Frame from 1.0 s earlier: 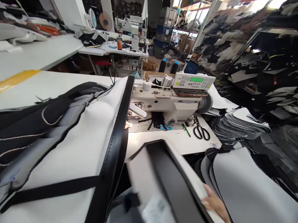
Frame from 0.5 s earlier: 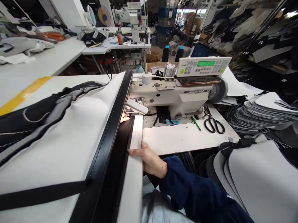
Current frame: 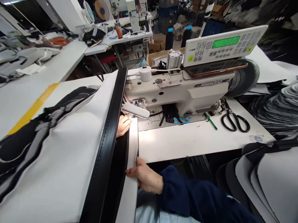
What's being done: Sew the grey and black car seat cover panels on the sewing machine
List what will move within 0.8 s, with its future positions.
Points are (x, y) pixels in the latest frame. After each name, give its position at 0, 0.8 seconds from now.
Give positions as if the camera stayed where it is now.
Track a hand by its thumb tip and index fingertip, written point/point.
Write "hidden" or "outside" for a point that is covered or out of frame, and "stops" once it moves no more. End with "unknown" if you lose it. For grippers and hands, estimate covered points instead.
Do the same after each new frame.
grey and black car seat cover: (72, 146) (77, 134)
left hand: (131, 124)/(133, 123) (134, 131)/(136, 122)
right hand: (126, 172)/(126, 162) (134, 162)/(140, 163)

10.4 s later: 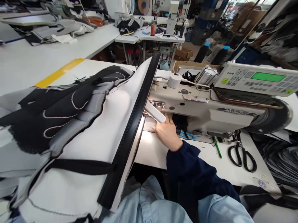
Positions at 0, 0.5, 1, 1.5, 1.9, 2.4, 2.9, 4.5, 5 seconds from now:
grey and black car seat cover: (86, 127) (87, 129) (90, 126) (87, 121) (92, 118) (87, 122) (90, 120) (90, 100) (102, 103)
right hand: (150, 129)/(157, 123) (143, 147)/(142, 140) (135, 175)/(136, 173) (142, 159)/(144, 156) (128, 176)/(127, 169) (127, 173)/(124, 162) (132, 158)/(129, 151) (135, 151)/(138, 146) (125, 157)/(126, 155)

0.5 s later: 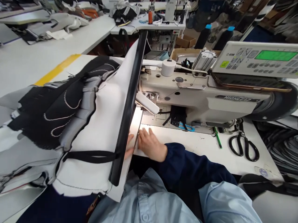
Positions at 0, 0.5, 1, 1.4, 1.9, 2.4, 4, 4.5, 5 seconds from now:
grey and black car seat cover: (84, 124) (85, 121) (81, 116) (86, 113) (82, 117) (85, 115) (82, 94) (95, 97) (95, 99)
right hand: (142, 140)/(140, 134) (133, 166)/(134, 165) (140, 151)/(142, 148) (126, 167)/(125, 161) (125, 164)/(123, 154) (130, 150)/(127, 144) (132, 144)/(136, 139) (123, 150)/(125, 147) unknown

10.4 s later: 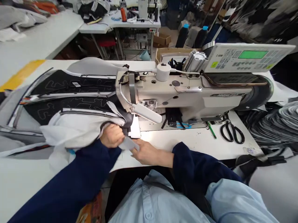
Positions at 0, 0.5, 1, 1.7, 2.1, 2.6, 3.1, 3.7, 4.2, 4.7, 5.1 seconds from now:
grey and black car seat cover: (72, 108) (73, 109) (80, 107) (78, 107) (78, 109) (74, 105) (73, 101) (76, 99) (72, 104) stops
right hand: (132, 155)/(128, 147) (130, 149)/(135, 149) (122, 158)/(117, 157) (127, 154)/(126, 156) (132, 152)/(128, 146) (132, 147)/(130, 141) (134, 133)/(130, 129) (134, 140)/(133, 139) (139, 125)/(135, 128) (139, 131)/(135, 131) (139, 134)/(135, 133)

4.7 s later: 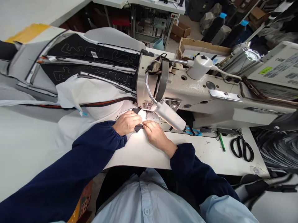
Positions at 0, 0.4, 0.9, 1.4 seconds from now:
grey and black car seat cover: (74, 84) (76, 82) (75, 80) (74, 73)
left hand: (137, 120)/(142, 123) (137, 121)/(143, 123) (133, 117)/(142, 119) (135, 109)/(141, 112)

